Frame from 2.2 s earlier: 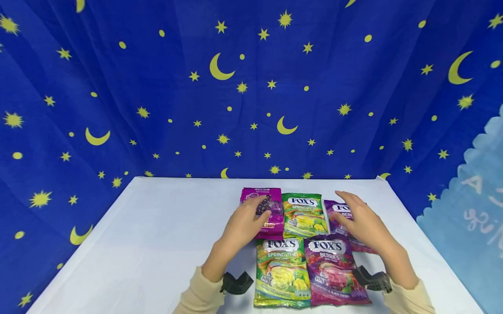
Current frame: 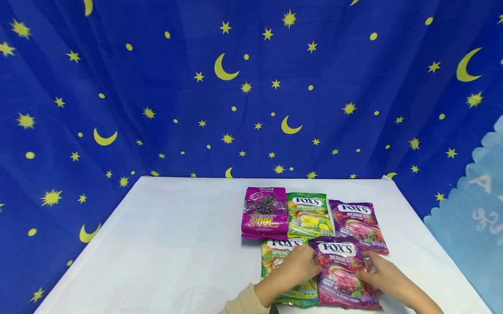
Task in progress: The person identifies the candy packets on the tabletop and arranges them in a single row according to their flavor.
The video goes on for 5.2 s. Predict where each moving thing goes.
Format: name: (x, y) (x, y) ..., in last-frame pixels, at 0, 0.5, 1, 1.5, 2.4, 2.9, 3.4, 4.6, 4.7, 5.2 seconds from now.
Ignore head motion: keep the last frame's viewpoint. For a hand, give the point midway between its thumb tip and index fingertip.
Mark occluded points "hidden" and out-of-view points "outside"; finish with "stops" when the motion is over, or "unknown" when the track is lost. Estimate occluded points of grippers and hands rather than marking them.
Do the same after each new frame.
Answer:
purple Fox's Berries candy packet: (343, 271) (345, 265) (327, 256) (298, 244) (250, 230) (229, 221) (207, 213) (195, 211) stops
left hand: (317, 271) (322, 253) (306, 244) (277, 234) (230, 223) (208, 216) (187, 208) (174, 206) stops
right hand: (356, 266) (363, 259) (348, 251) (316, 238) (269, 224) (247, 217) (226, 210) (211, 211) stops

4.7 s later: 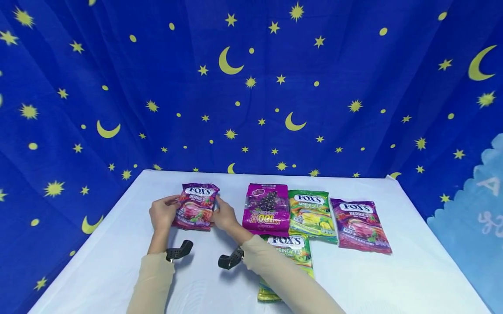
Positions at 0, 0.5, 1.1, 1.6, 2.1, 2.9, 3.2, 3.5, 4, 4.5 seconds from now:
left hand: (175, 201) (173, 202) (176, 201) (199, 201) (228, 207) (258, 213) (267, 214) (283, 215) (305, 216) (321, 218)
right hand: (212, 207) (210, 207) (210, 209) (212, 204) (234, 202) (278, 209) (291, 209) (306, 213) (329, 215) (356, 209)

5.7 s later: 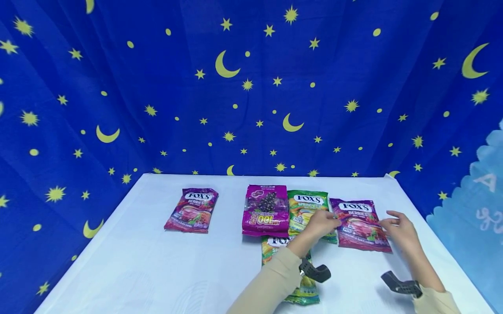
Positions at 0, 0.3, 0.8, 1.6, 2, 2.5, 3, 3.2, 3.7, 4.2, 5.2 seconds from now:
purple Fox's Berries candy packet: (360, 224) (360, 225) (360, 233) (346, 232) (329, 233) (311, 226) (301, 221) (298, 222) (294, 220) (290, 221) (247, 207)
left hand: (338, 219) (338, 221) (338, 223) (324, 225) (307, 226) (289, 219) (278, 214) (276, 213) (270, 213) (268, 213) (226, 199)
right hand: (385, 217) (383, 221) (379, 227) (365, 227) (346, 225) (326, 218) (316, 212) (314, 212) (310, 211) (307, 212) (265, 199)

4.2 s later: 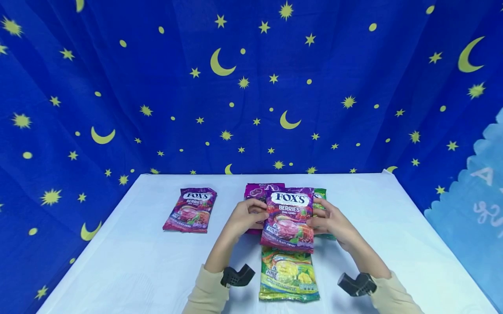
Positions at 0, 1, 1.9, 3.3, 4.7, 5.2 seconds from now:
purple Fox's Berries candy packet: (289, 219) (246, 206) (222, 203) (223, 210) stops
left hand: (267, 212) (224, 198) (199, 197) (206, 204) (209, 201) (231, 201)
right hand: (306, 209) (263, 198) (235, 200) (239, 205) (238, 203) (270, 198)

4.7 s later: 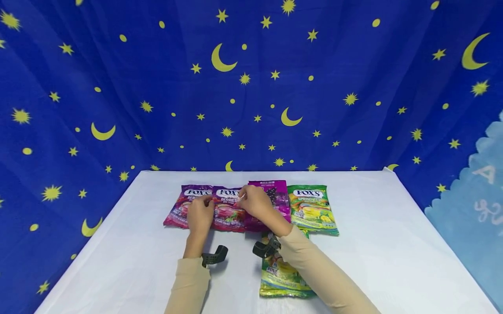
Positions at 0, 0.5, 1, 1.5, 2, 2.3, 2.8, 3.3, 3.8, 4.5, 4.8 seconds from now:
magenta grape candy packet: (269, 204) (269, 204) (269, 204) (269, 205) (271, 205) (273, 205) (274, 203) (275, 200) (275, 200) (278, 201) (279, 201)
left hand: (210, 198) (232, 198) (243, 202) (246, 204) (248, 201) (249, 200) (249, 196) stops
right hand: (238, 200) (271, 195) (285, 202) (284, 206) (289, 206) (288, 205) (286, 200) (289, 198) (290, 193) stops

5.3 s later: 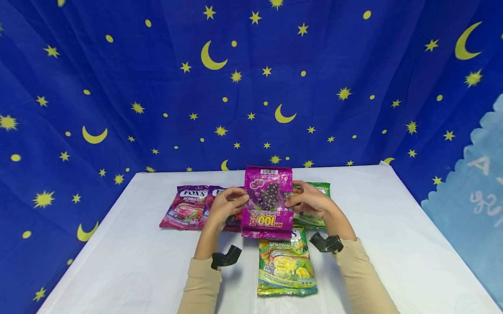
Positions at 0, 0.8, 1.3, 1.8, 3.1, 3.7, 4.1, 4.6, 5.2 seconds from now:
left hand: (245, 195) (243, 194) (242, 195) (242, 197) (242, 195) (296, 191) (299, 193) (298, 196) (303, 194)
right hand: (287, 191) (284, 193) (282, 195) (280, 197) (284, 198) (310, 192) (322, 194) (328, 203) (330, 198)

